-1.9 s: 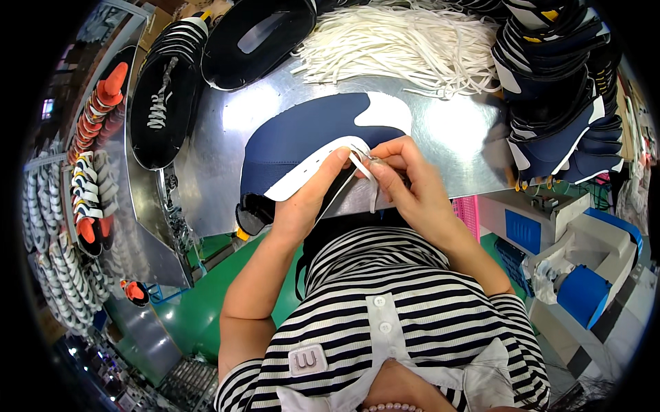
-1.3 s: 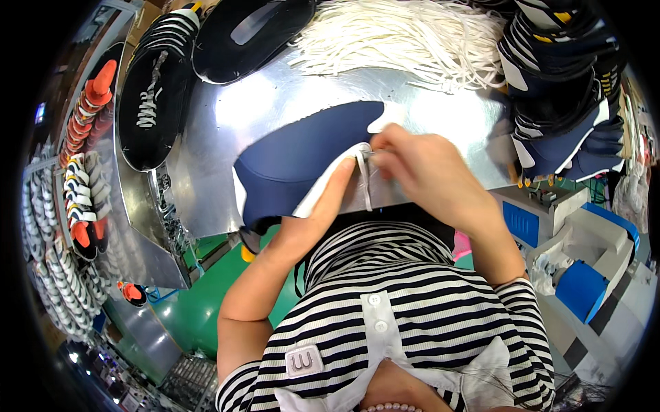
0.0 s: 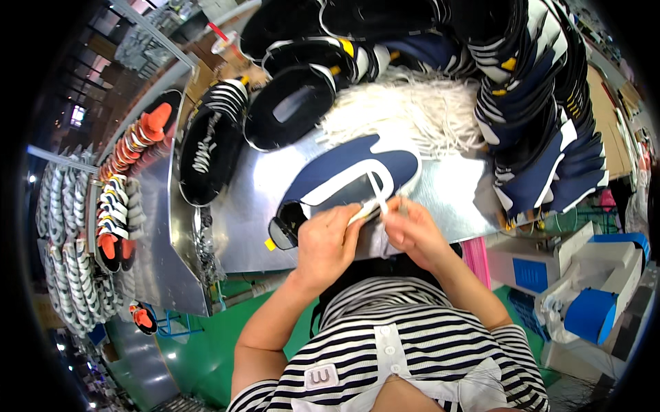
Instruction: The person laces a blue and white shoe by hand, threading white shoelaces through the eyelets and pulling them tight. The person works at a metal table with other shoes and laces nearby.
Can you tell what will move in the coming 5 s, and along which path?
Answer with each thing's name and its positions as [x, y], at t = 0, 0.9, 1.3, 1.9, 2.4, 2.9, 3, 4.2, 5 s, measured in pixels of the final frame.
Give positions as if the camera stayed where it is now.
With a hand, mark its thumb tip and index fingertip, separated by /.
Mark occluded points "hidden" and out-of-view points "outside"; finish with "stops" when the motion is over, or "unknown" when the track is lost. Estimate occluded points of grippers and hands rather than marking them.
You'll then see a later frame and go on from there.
navy and white shoe upper: [349, 183] [349, 198] [354, 194] [356, 191] [348, 202] [348, 194] [344, 196] [377, 194] [373, 191]
white shoelace: [379, 196] [389, 198] [389, 181] [401, 188] [397, 214] [371, 238] [368, 239] [372, 218] [400, 198]
lacing hook tool with wrapped handle: [402, 209] [409, 191] [409, 171] [399, 222] [430, 235] [432, 188] [425, 192] [454, 187] [408, 184]
left hand: [360, 220]/[357, 210] [362, 223]/[360, 205] [376, 209]/[371, 205] [374, 213]/[369, 205] [352, 243]/[366, 231] [358, 210]/[359, 212] [364, 211]/[365, 219] [351, 222]/[351, 218] [371, 185]/[368, 180]
right hand: [384, 214]/[381, 216] [388, 197]/[386, 192] [394, 174]/[400, 162] [393, 222]/[398, 219] [424, 242]/[420, 233] [405, 201]/[417, 175] [401, 203]/[413, 176] [436, 188]/[447, 174] [397, 188]/[407, 184]

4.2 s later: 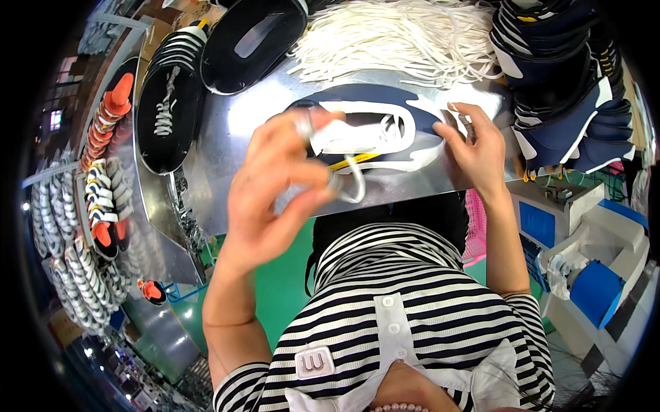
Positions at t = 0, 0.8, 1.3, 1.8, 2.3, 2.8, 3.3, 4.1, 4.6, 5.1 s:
navy and white shoe upper: [366, 132] [359, 130] [355, 130] [355, 127] [347, 139] [346, 135] [347, 136] [345, 137] [343, 148] [353, 141]
white shoelace: [356, 173] [395, 139] [390, 147] [392, 142] [385, 149] [388, 159] [388, 158] [379, 156] [337, 155] [375, 143]
lacing hook tool with wrapped handle: [463, 124] [405, 119] [410, 131] [419, 127] [392, 114] [408, 126] [403, 138] [389, 119] [388, 106] [397, 181]
left hand: [327, 180]/[326, 176] [354, 123]/[349, 117] [372, 133]/[368, 125] [346, 152]/[341, 144] [368, 115]/[359, 135] [369, 139]/[359, 132] [367, 142]/[362, 138] [371, 137]/[363, 124] [282, 198]/[273, 184] [364, 169]/[342, 157]
right hand: [440, 125]/[454, 107] [391, 125]/[403, 119] [385, 138]/[383, 128] [402, 127]/[399, 111] [389, 121]/[389, 116] [396, 130]/[398, 121] [397, 141]/[402, 137] [386, 124]/[389, 114] [384, 112]/[393, 106] [389, 183]/[393, 173]

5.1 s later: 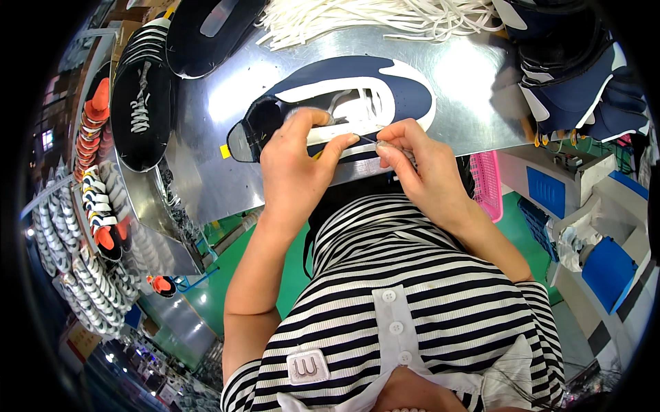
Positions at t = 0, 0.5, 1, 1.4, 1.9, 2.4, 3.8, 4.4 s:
navy and white shoe upper: [335, 105] [329, 105] [323, 117] [317, 126] [328, 130] [334, 124] [339, 73] [339, 90]
white shoelace: [361, 106] [353, 115] [357, 156] [362, 144] [360, 149] [361, 132] [391, 138] [387, 86]
lacing hook tool with wrapped handle: [390, 147] [380, 139] [369, 129] [359, 103] [380, 131] [428, 128] [415, 158] [419, 80]
left hand: [351, 136]/[324, 124] [353, 152]/[334, 130] [356, 164]/[339, 155] [348, 139]/[308, 101] [344, 137]/[315, 114] [329, 129]/[308, 106] [356, 134]/[338, 125] [367, 129]/[364, 105]
right hand: [381, 150]/[385, 139] [360, 141]/[373, 128] [355, 139]/[346, 121] [335, 120]/[336, 113] [368, 136]/[377, 129] [412, 133]/[417, 117] [406, 168]/[385, 184] [382, 81]/[389, 70]

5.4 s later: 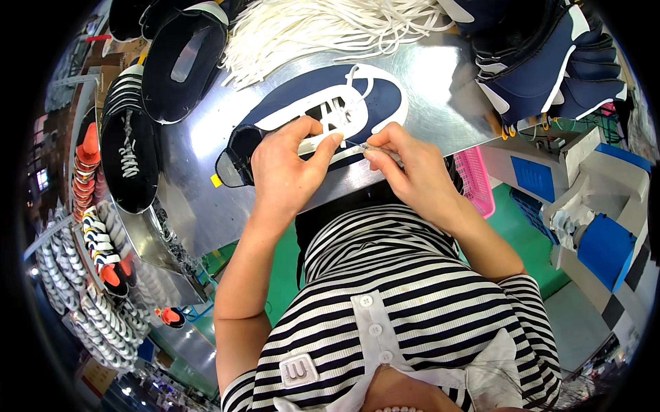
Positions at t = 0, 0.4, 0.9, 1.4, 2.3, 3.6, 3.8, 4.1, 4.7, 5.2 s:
navy and white shoe upper: [315, 115] [304, 121] [306, 132] [288, 142] [297, 155] [307, 160] [307, 153] [300, 140] [300, 139] [299, 133]
white shoelace: [340, 106] [336, 117] [343, 148] [337, 168] [336, 155] [323, 178] [324, 163] [326, 140] [311, 147] [304, 154]
lacing hook tool with wrapped handle: [379, 152] [361, 147] [392, 162] [341, 138] [339, 116] hidden hidden [366, 112] [350, 136] [335, 189]
left hand: [338, 138]/[320, 139] [336, 157]/[320, 148] [328, 174]/[321, 169] [322, 177]/[322, 169] [319, 145]/[291, 127] [303, 158]/[299, 136] [302, 155]/[298, 135] [307, 148]/[276, 121] [304, 154]/[282, 121] [288, 124]/[279, 110]
right hand: [368, 154]/[377, 145] [357, 149]/[368, 139] [384, 157]/[390, 142] [338, 148]/[334, 139] [325, 130]/[323, 121] [332, 158]/[333, 137] [309, 158]/[323, 134] [350, 127]/[349, 113] [340, 143]/[318, 127] [318, 206]/[307, 201]

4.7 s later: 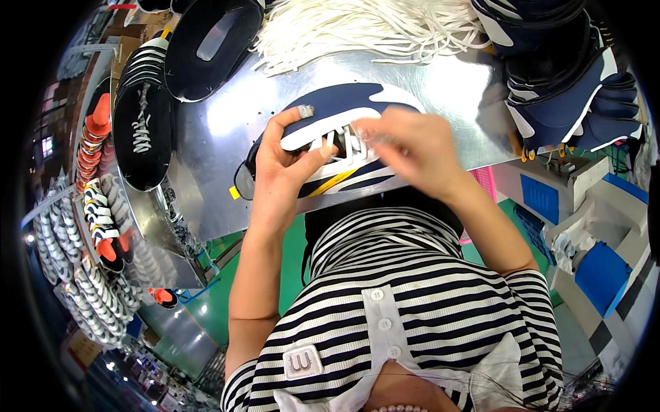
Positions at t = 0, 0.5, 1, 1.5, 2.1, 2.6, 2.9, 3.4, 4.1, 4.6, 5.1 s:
navy and white shoe upper: [332, 134] [333, 127] [333, 130] [329, 128] [338, 125] [335, 151] [314, 169] [149, 136] [142, 138] stops
navy and white shoe upper: [213, 45] [213, 45] [213, 45] [213, 45] [213, 45] [213, 45] [213, 45] [213, 45] [191, 53] [269, 161] [283, 148]
white shoelace: [345, 144] [340, 151] [352, 126] [346, 130] [351, 121] [345, 155] [345, 155] [146, 145] [139, 141] stops
white shoelace: hidden hidden hidden hidden hidden hidden hidden hidden [315, 44] [601, 324] [328, 144]
lacing hook tool with wrapped handle: [384, 139] [364, 189] [385, 160] [379, 143] [382, 117] [385, 97] [371, 117] [324, 47] [319, 43] [332, 75] [348, 117]
left hand: [335, 150]/[315, 114] [322, 118]/[312, 102] [333, 175]/[323, 157] [344, 159]/[324, 145] [347, 168]/[342, 150] [331, 200]/[321, 186] [286, 219]/[294, 193] [165, 102]/[150, 94] [160, 100]/[155, 104] [316, 179]/[306, 163] [290, 122]/[322, 137]
right hand: [372, 144]/[355, 125] [345, 204]/[336, 198] [360, 164]/[365, 159] [357, 150]/[364, 134] [359, 157]/[370, 152] [379, 106]/[385, 95] [354, 124]/[353, 108] [326, 50]/[314, 38] [320, 45]/[312, 38] unknown

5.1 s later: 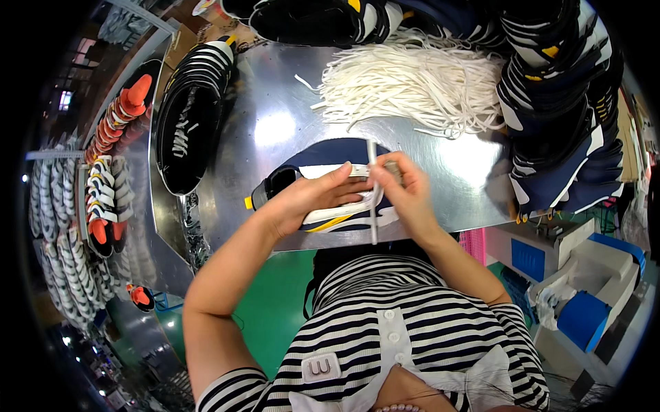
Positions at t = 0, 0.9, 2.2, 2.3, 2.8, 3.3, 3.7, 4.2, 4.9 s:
navy and white shoe upper: [328, 185] [347, 182] [344, 174] [349, 167] [350, 175] [350, 174] [358, 170] [359, 179] [341, 179]
white shoelace: [372, 191] [390, 205] [381, 203] [384, 204] [409, 218] [386, 176] [389, 159] [387, 159] [391, 216]
lacing hook tool with wrapped handle: [393, 172] [397, 198] [421, 186] [401, 201] [440, 232] [403, 149] [412, 206] [421, 192] [434, 172]
left hand: [346, 166]/[360, 184] [369, 185]/[375, 183] [356, 205]/[351, 193] [360, 202]/[356, 189] [357, 199]/[353, 187] [380, 188]/[366, 186] [379, 173]/[362, 182] [374, 200]/[381, 187] [367, 205]/[368, 210]
right hand: [373, 171]/[370, 170] [393, 201]/[393, 196] [399, 189]/[399, 184] [384, 207]/[387, 206] [422, 236]/[418, 229] [387, 152]/[392, 137] [400, 204]/[406, 198] [382, 197]/[393, 189] [405, 178]/[422, 156]

